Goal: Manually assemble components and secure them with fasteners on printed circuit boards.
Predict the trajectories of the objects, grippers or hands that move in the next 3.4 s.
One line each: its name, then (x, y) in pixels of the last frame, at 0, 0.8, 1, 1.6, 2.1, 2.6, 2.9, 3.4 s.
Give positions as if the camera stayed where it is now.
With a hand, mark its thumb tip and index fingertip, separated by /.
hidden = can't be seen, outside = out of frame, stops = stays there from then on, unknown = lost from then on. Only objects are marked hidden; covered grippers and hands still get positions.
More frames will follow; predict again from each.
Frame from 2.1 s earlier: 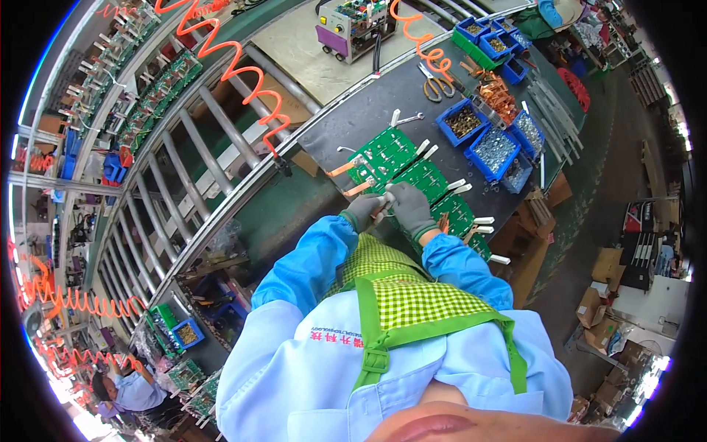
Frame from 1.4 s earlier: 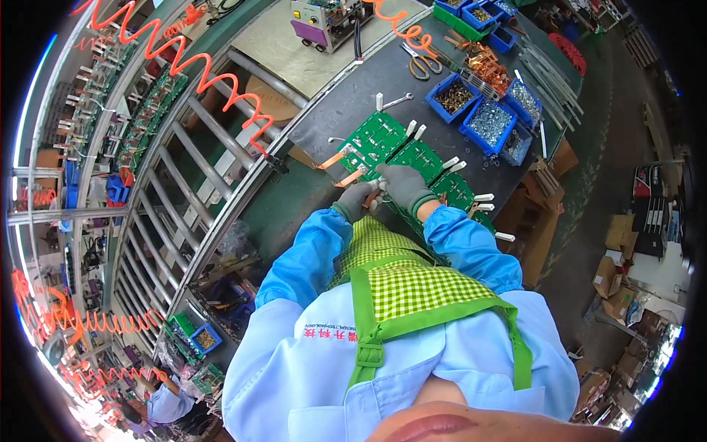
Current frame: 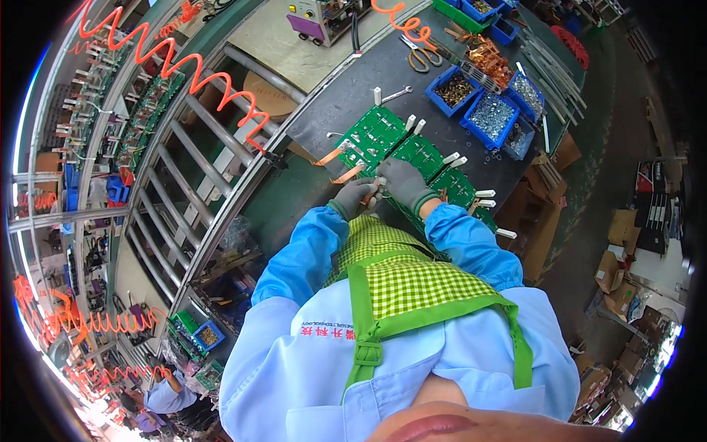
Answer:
left hand: (374, 184)/(381, 184) (374, 188)/(380, 184) (375, 187)/(382, 182) (375, 188)/(382, 185) (371, 185)/(380, 182) (355, 219)/(363, 217) (380, 216)/(387, 222) (394, 201)/(400, 202)
right hand: (383, 179)/(382, 175) (379, 180)/(385, 174) (378, 177)/(385, 171) (383, 181)/(387, 175) (379, 189)/(384, 183) (479, 216)/(482, 205) (471, 229)/(477, 223) (451, 226)/(450, 220)

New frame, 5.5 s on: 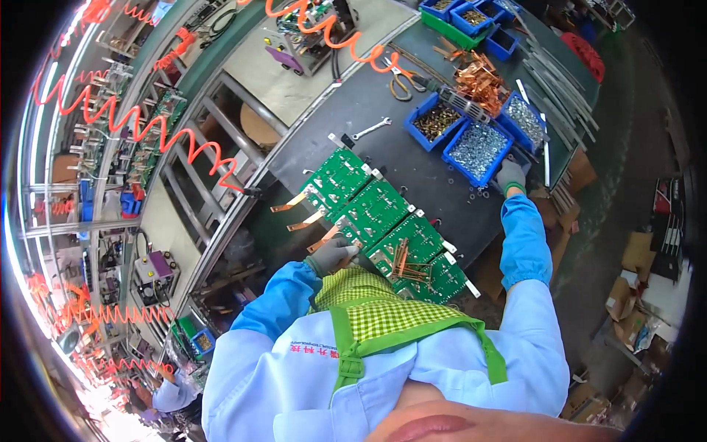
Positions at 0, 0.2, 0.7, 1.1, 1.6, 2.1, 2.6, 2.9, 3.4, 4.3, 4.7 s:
bent copper strip: (349, 260) (349, 260) (347, 262) (346, 262) (347, 258) (340, 265) (347, 262) (351, 258) (358, 252) (370, 251) hidden
left hand: (356, 250)/(352, 256) (354, 250)/(354, 255) (355, 249)/(358, 252) (353, 246)/(355, 249) (355, 242)/(357, 248) (350, 246)/(352, 249) (355, 248)/(358, 253) (359, 247)/(362, 249) (367, 242)/(370, 245) (374, 240)/(379, 242) (376, 239)/(379, 240)
right hand: (501, 172)/(502, 168) (501, 172)/(501, 168) (478, 156)/(479, 155) (474, 151)/(474, 150) (483, 146)/(485, 142) (476, 151)/(478, 144) (481, 147)/(482, 144) (386, 241)/(383, 229) (366, 248)/(367, 245) (379, 236)/(378, 231) (369, 236)/(363, 223)

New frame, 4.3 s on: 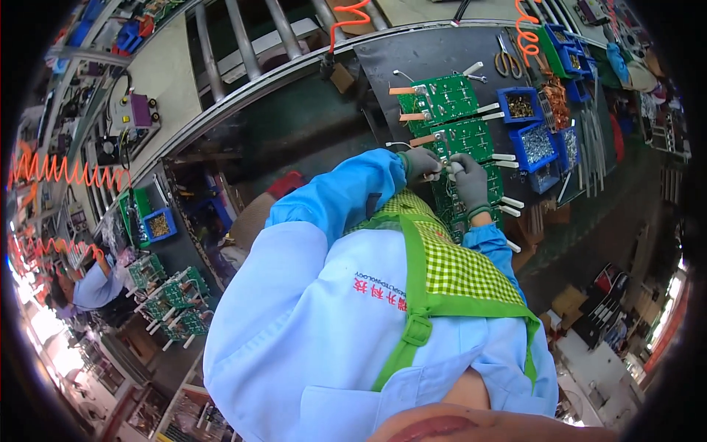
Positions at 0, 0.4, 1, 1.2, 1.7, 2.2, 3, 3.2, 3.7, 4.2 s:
left hand: (443, 167)/(443, 170) (443, 166)/(442, 169) (443, 166)/(442, 170) (443, 167)/(443, 170) (440, 169)/(439, 172) (437, 167)/(439, 169) (437, 168)/(439, 170) (430, 159)/(435, 164) (408, 190)/(415, 192) (434, 180)/(439, 185)
right hand: (453, 165)/(451, 160) (448, 160)/(449, 146) (452, 161)/(453, 149) (451, 161)/(452, 155) (446, 164)/(448, 159) (440, 162)/(449, 161) (443, 166)/(449, 162) (437, 167)/(441, 166) (472, 215)/(479, 214) (477, 221)/(481, 214)

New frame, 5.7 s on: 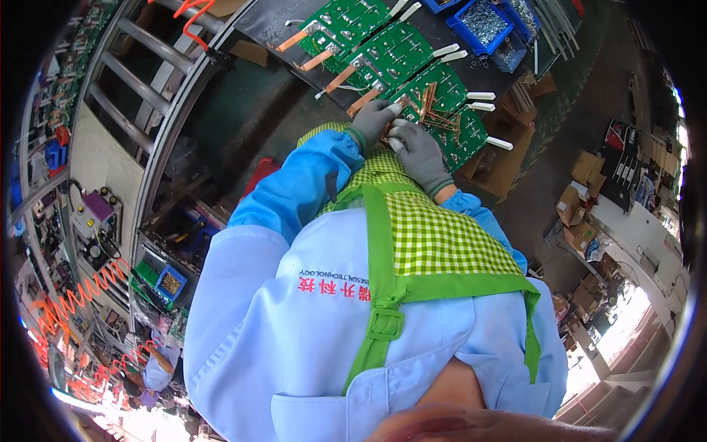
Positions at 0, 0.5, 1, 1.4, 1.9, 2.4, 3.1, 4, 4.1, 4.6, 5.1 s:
left hand: (397, 107)/(400, 110) (386, 112)/(387, 119) (373, 118)/(373, 125) (372, 117)/(373, 125) (376, 119)/(377, 126) (379, 119)/(379, 125) (384, 121)/(384, 127) (390, 108)/(393, 110) stops
right hand: (396, 140)/(396, 133) (528, 65)/(529, 60) (491, 49)/(488, 49) (489, 52)/(488, 49) (501, 52)/(498, 52) (473, 32)/(474, 32) (480, 32)/(480, 32) (398, 101)/(397, 94) (403, 99)/(400, 93) (405, 107)/(403, 100) (402, 107)/(400, 101)

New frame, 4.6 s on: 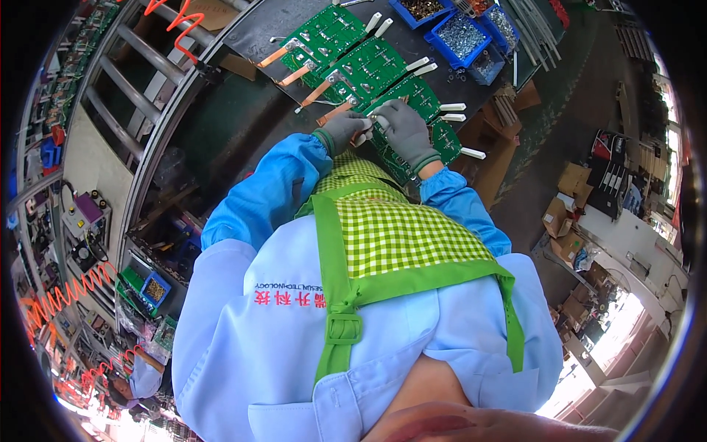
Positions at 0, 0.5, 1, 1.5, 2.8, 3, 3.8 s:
left hand: (369, 120)/(371, 124) (370, 120)/(372, 125) (371, 125)/(374, 127) (368, 129)/(374, 126) (358, 126)/(364, 126) (341, 146)/(347, 142) (367, 141)/(367, 136)
right hand: (381, 120)/(379, 113) (377, 120)/(376, 115) (378, 119)/(380, 116) (372, 119)/(381, 112) (396, 120)/(399, 114) (427, 131)/(428, 126) (428, 153)/(422, 155)

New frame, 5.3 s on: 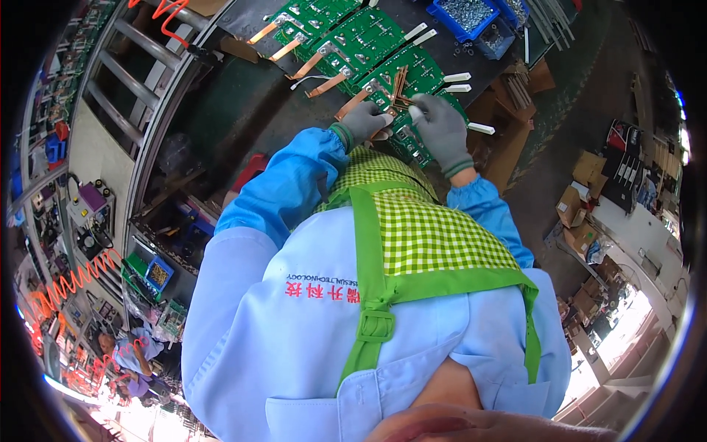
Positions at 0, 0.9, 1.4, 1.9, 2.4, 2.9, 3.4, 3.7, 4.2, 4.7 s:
bent copper strip: (383, 129) (374, 134) (364, 150) (371, 142) (372, 142) (377, 141) (376, 131) stops
left hand: (392, 119)/(385, 122) (380, 121)/(379, 127) (378, 132)/(376, 138) (382, 128)/(380, 135) (383, 127)/(381, 133) (387, 125)/(385, 131) (384, 117)/(384, 124) (387, 115)/(387, 122) (388, 112)/(389, 120) (390, 112)/(392, 119)
right hand: (411, 112)/(413, 107) (508, 14)/(509, 15) (469, 13)/(468, 11) (470, 21)/(470, 18) (485, 45)/(488, 40) (496, 40)/(499, 41) (398, 120)/(399, 114) (397, 121)/(397, 115) (402, 128)/(402, 118) (398, 114)/(395, 104)

